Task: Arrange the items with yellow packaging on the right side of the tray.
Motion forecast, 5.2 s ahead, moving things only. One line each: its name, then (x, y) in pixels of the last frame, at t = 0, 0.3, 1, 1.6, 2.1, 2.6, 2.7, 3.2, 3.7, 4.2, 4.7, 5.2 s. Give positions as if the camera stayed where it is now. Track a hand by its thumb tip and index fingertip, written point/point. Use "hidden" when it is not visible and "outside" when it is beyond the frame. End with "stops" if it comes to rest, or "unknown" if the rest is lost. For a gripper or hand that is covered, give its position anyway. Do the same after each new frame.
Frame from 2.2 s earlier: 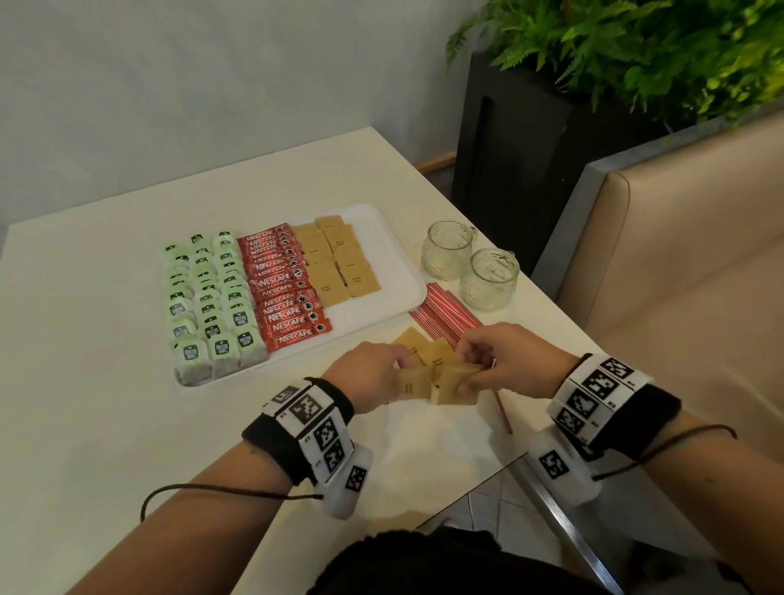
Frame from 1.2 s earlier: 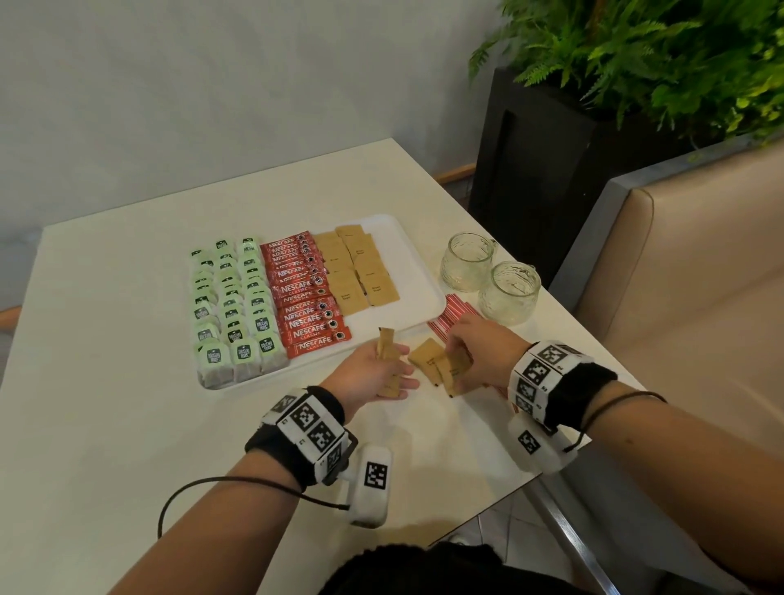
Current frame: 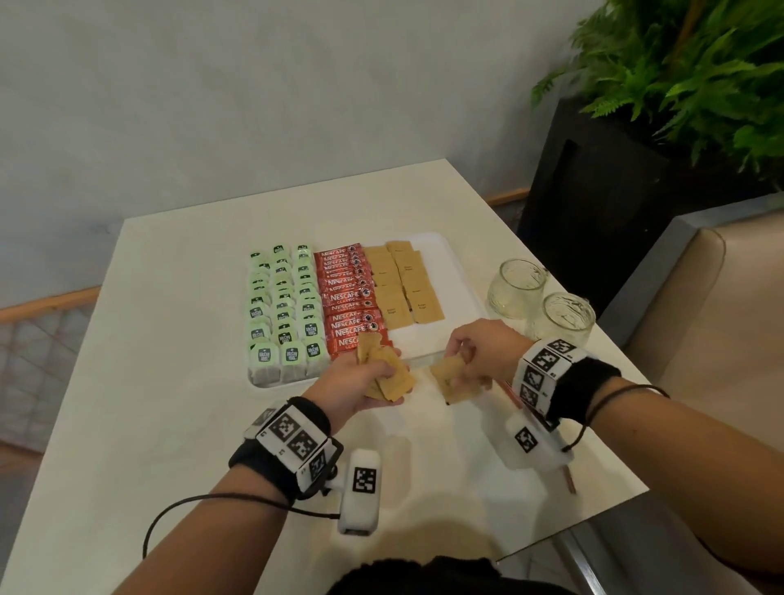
yellow-brown sugar packet: (454, 379) (416, 324) (397, 318) stops
yellow-brown sugar packet: (396, 379) (358, 330) (360, 313) (436, 293) (431, 319) (425, 312) stops
yellow-brown sugar packet: (380, 368) (342, 320) (339, 318) (365, 315) (349, 310) (380, 299) (388, 293) (411, 302) (411, 335) stops
yellow-brown sugar packet: (369, 347) (327, 307) (319, 297) (347, 294) (325, 295) (348, 295) (357, 293) (358, 307) (353, 306) (363, 304) (390, 298) (443, 320)
left hand: (395, 370)/(398, 355) (356, 323)/(355, 315) (350, 303)/(350, 302) (377, 296)/(380, 301) (349, 309)/(352, 300) (380, 306)/(376, 295) (389, 303)/(386, 291) (342, 287)/(356, 292) (338, 295)/(348, 293) (347, 293)/(357, 290) (387, 292)/(380, 300) (409, 321)/(403, 303)
right hand: (455, 386)/(452, 363) (420, 319)/(422, 310) (400, 298)/(410, 297) (440, 290)/(444, 296) (438, 314)/(446, 319) (408, 291)/(414, 299) (398, 298)/(405, 305) (418, 303)/(425, 308) (414, 335)/(418, 312) (407, 321)/(418, 308) (407, 295)/(409, 303) (442, 299)/(439, 305)

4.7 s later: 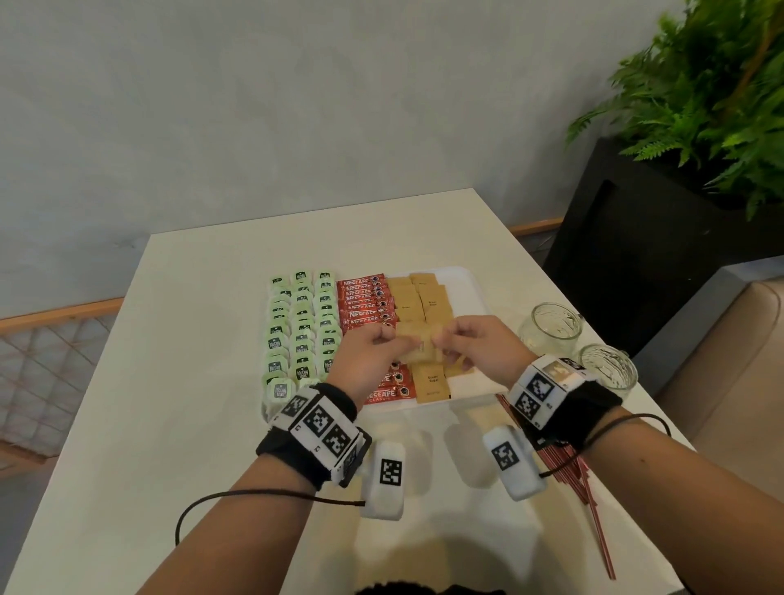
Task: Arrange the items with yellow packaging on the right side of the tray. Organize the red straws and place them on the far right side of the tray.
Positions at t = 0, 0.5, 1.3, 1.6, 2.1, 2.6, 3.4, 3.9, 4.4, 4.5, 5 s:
yellow-brown sugar packet: (418, 342) (470, 366) (460, 374) (462, 376) stops
bundle of red straws: (562, 464) (562, 464) (562, 464) (562, 464) (612, 455) (608, 455) (579, 425) (598, 447) (562, 474) (549, 473) (515, 470)
left hand: (415, 336)/(407, 344) (434, 365)/(429, 345) (435, 379)/(423, 361) (485, 400)/(490, 365) (545, 417)/(566, 402) (543, 417)/(554, 391) (511, 407)/(550, 365) (549, 418)/(549, 412) (492, 428)/(488, 431) (475, 430)/(472, 433) (477, 440)/(465, 426)
right hand: (435, 338)/(437, 347) (469, 342)/(465, 348) (458, 378)/(461, 349) (557, 375)/(557, 373) (582, 498)/(612, 499) (567, 422)/(584, 432) (535, 445)/(560, 415) (568, 446)/(563, 423) (537, 467)/(524, 426) (541, 471)/(526, 423) (498, 457)/(492, 435)

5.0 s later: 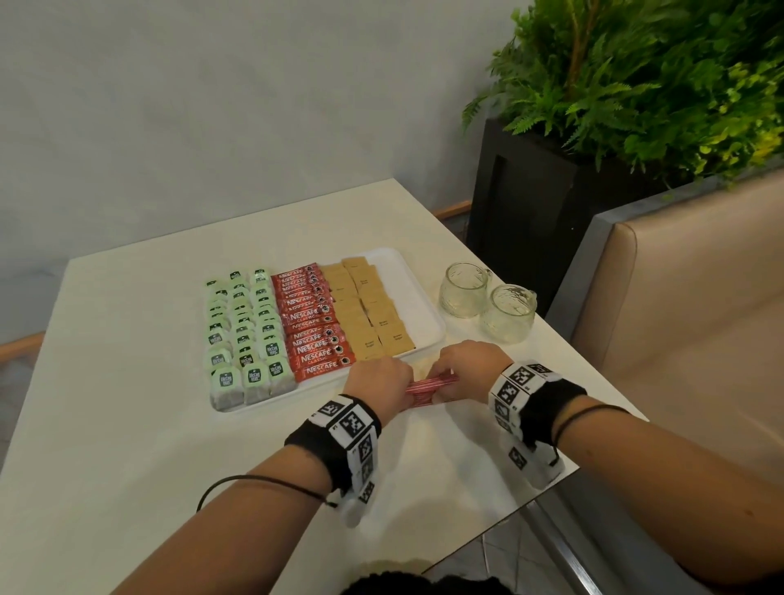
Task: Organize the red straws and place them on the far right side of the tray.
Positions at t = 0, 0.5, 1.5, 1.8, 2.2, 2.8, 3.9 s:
bundle of red straws: (426, 388) (417, 383) (413, 353) (393, 294) (361, 280) (387, 268) (417, 278)
left hand: (411, 388)/(402, 380) (408, 382)/(401, 371) (417, 366)/(407, 367) (412, 319)/(412, 325) (389, 288)/(391, 292) (416, 304)/(407, 316) (425, 305)/(416, 295)
right hand: (430, 398)/(424, 382) (425, 388)/(422, 377) (435, 356)/(441, 360) (422, 310)/(423, 243) (395, 355)/(392, 247) (392, 338)/(397, 235) (416, 265)/(442, 309)

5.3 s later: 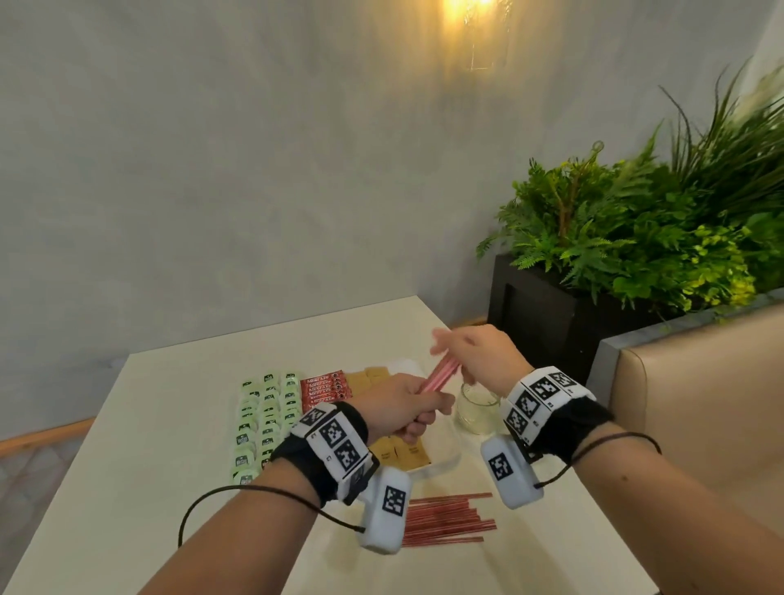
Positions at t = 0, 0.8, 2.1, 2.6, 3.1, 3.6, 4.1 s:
bundle of red straws: (440, 375) (392, 365) (412, 362) (413, 387) (410, 392) stops
left hand: (455, 398)/(447, 410) (409, 344)/(411, 354) (426, 361)/(411, 376) (419, 403)/(394, 369) (419, 413)/(396, 371) (414, 419)/(393, 370) (412, 419)/(394, 365)
right hand: (438, 328)/(433, 353) (393, 418)/(412, 313) (404, 348)/(413, 357) (409, 367)/(416, 376) (412, 378)/(403, 365) (408, 427)/(418, 398) (423, 413)/(424, 398)

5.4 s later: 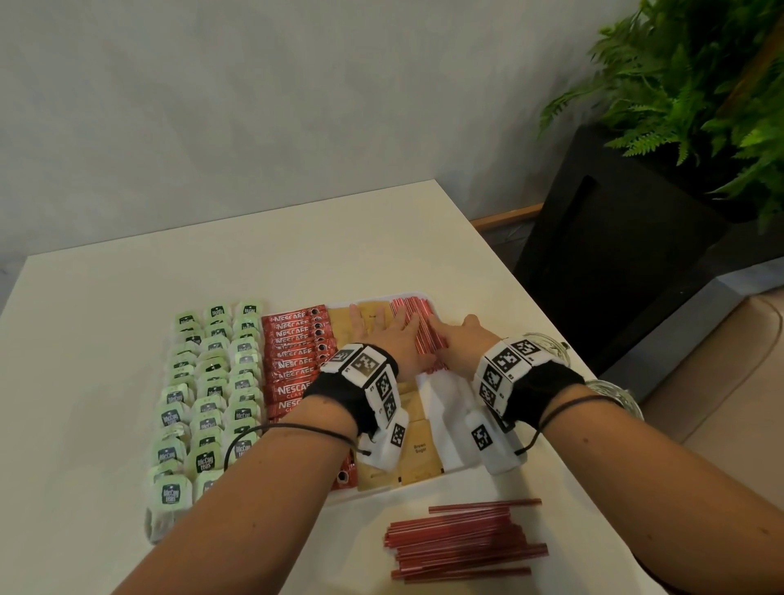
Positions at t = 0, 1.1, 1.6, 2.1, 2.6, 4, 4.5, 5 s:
bundle of red straws: (421, 326) (429, 357) stops
bundle of red straws: (461, 542) (461, 542) (485, 536) (484, 534) (483, 531) (476, 502) (488, 503) (516, 545)
left hand: (437, 353)/(415, 308) (445, 469)/(434, 366) (473, 579)/(459, 516) (448, 540)/(445, 526) (456, 555)/(448, 532) (498, 477)/(511, 509) (525, 503)/(525, 536) (565, 568)/outside
right hand: (441, 347)/(430, 312) (470, 461)/(467, 383) (487, 594)/(482, 523) (489, 544)/(486, 528) (485, 550)/(494, 533) outside/(513, 447) outside/(520, 442) (568, 473)/(527, 428)

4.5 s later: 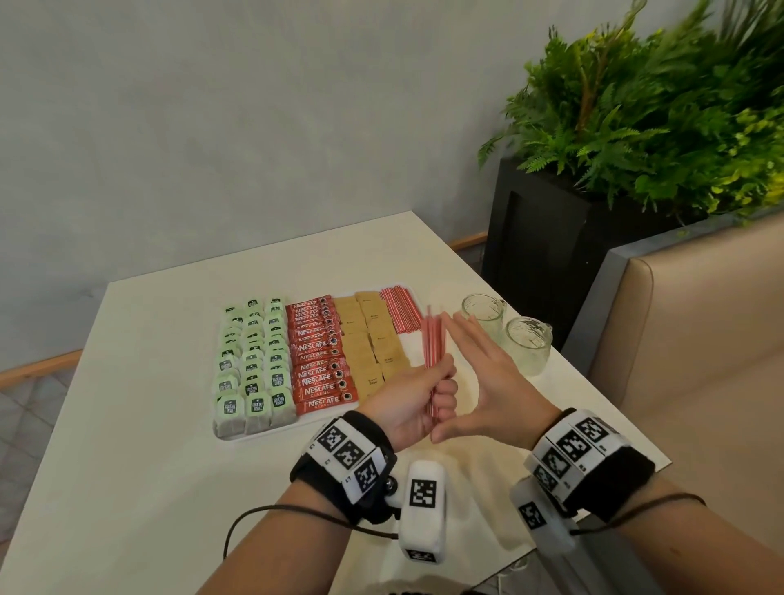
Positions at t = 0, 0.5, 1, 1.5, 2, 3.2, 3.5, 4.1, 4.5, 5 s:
bundle of red straws: (434, 364) (451, 385) (467, 385) (453, 364) (452, 380) (419, 357) (420, 352) (425, 333) (436, 334) (417, 321)
left hand: (453, 357)/(453, 374) (473, 381)/(464, 401) (487, 398)/(466, 411) (448, 372)/(434, 375) (457, 355)/(456, 375) (439, 330)/(431, 340) (439, 324)/(432, 337) (450, 344)/(438, 356) (447, 369)/(444, 374) (435, 340)/(416, 334)
right hand: (428, 436)/(442, 315) (475, 334)/(455, 321) (465, 336)/(459, 370) (479, 335)/(500, 364) (466, 342)/(487, 364) (425, 379)/(450, 270) (411, 384)/(430, 278) (414, 400)/(447, 296) (417, 332)/(421, 356) (406, 308)/(413, 323)

